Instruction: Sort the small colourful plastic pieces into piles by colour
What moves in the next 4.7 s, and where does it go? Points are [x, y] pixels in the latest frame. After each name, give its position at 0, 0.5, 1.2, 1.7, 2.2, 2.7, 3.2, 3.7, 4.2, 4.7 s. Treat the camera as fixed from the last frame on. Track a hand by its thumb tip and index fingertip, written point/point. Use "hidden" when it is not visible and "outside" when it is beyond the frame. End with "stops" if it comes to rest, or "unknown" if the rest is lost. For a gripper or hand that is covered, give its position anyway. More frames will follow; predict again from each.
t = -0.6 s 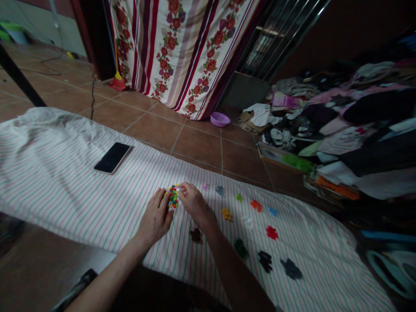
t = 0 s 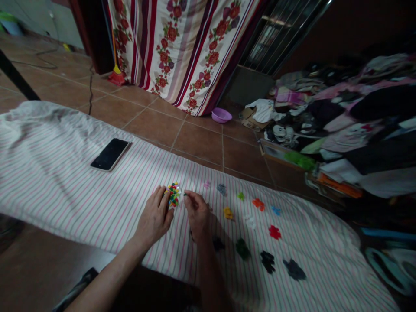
small dark green plastic piece: [185, 193] [184, 193] [229, 213] [247, 249] [246, 246] [248, 246] hidden hidden hidden hidden
right hand: [188, 196]/[184, 192] [186, 194]/[183, 191] [231, 217]/[230, 214] [252, 253]/[247, 249] [250, 253]/[244, 243] [254, 251]/[247, 242] [198, 207]/[191, 201] [176, 199]/[169, 193] stops

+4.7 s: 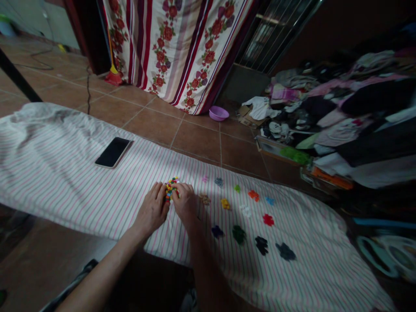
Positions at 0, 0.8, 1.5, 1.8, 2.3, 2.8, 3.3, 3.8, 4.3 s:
small dark green plastic piece: [174, 189] [185, 182] [230, 196] [239, 223] [238, 229] [239, 230] [239, 230] hidden hidden
right hand: [176, 190]/[170, 187] [188, 184]/[183, 182] [231, 200]/[228, 195] [242, 226]/[238, 220] [243, 232]/[237, 225] [245, 236]/[240, 224] [247, 238]/[242, 224] [249, 238]/[245, 222] [210, 204]/[205, 198]

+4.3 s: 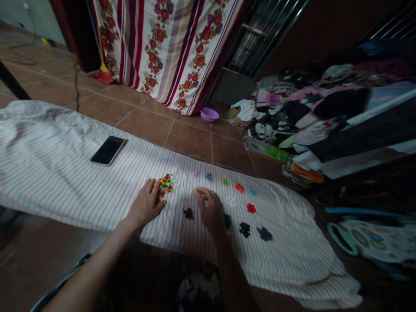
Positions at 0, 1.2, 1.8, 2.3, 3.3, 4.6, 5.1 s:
small dark green plastic piece: hidden [167, 187] [183, 182] [224, 188] [227, 211] hidden hidden
right hand: [201, 195]/[197, 190] [169, 187]/[163, 186] [186, 185]/[182, 184] [226, 191]/[221, 188] [232, 213]/[224, 211] [185, 194]/[179, 193] [171, 188]/[167, 185]

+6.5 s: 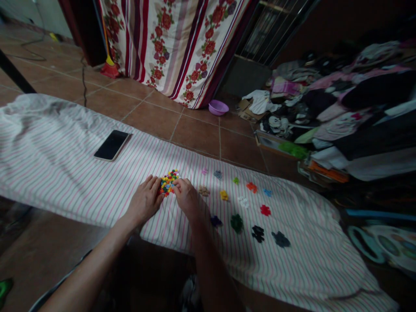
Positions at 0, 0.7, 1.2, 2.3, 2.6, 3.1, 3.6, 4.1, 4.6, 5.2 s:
small light blue plastic piece: [173, 185] [176, 182] [188, 180] [276, 197] hidden hidden hidden hidden hidden hidden
left hand: [162, 194]/[161, 180] [162, 194]/[162, 181] [172, 201]/[161, 178] [172, 198]/[164, 177] [172, 198]/[164, 178] [172, 198]/[163, 178] [174, 197]/[165, 177] [185, 189]/[185, 176] [180, 177]/[176, 177] [171, 192]/[171, 184]
right hand: [176, 187]/[173, 185] [179, 186]/[176, 185] [192, 184]/[186, 181] [279, 200]/[275, 197] unknown

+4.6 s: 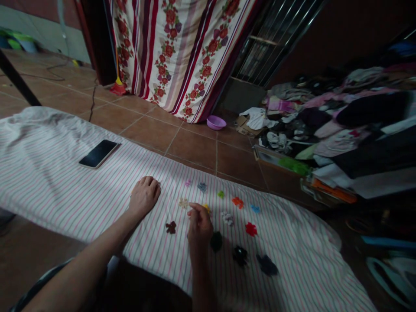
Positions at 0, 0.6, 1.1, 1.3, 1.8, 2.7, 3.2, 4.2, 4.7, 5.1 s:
heap of mixed colourful plastic pieces: [150, 189] [146, 193] [145, 192] [147, 191] [149, 192] [147, 186] [146, 190] [142, 197] stops
left hand: [160, 187]/[157, 187] [147, 202]/[149, 193] [151, 200]/[139, 183] [151, 200]/[141, 183] [151, 207]/[153, 190] [161, 210]/[167, 197] [158, 196]/[158, 197] [135, 200]/[137, 188] [137, 200]/[137, 189] [135, 203]/[140, 197]
right hand: [193, 209]/[187, 207] [198, 213]/[192, 207] [192, 214]/[187, 208] [187, 214]/[183, 208] [175, 227]/[168, 224] [167, 280]/[163, 276] [163, 284]/[161, 279] [146, 183]/[144, 184] [145, 179]/[146, 180] [144, 180]/[142, 180]

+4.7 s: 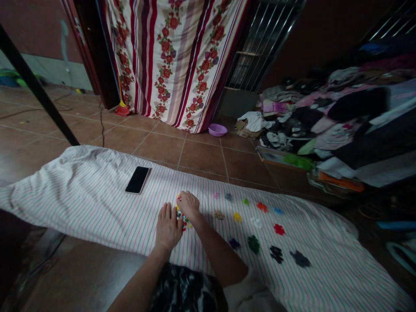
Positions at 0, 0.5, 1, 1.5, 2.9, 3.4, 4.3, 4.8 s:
small red plastic piece: [179, 199] [181, 198] [234, 204] [285, 215] [283, 232] hidden hidden hidden
left hand: [179, 218]/[177, 207] [179, 221]/[181, 215] [178, 222]/[180, 220] [178, 223]/[180, 221] [178, 223]/[179, 221] [177, 221]/[178, 217] [181, 223]/[179, 210] [181, 221]/[176, 208]
right hand: [180, 198]/[180, 198] [182, 199]/[180, 199] [232, 206]/[231, 204] [285, 214]/[282, 214] [288, 237]/[277, 229] [258, 220]/[251, 215] [205, 222]/[197, 220] [187, 208]/[183, 205]

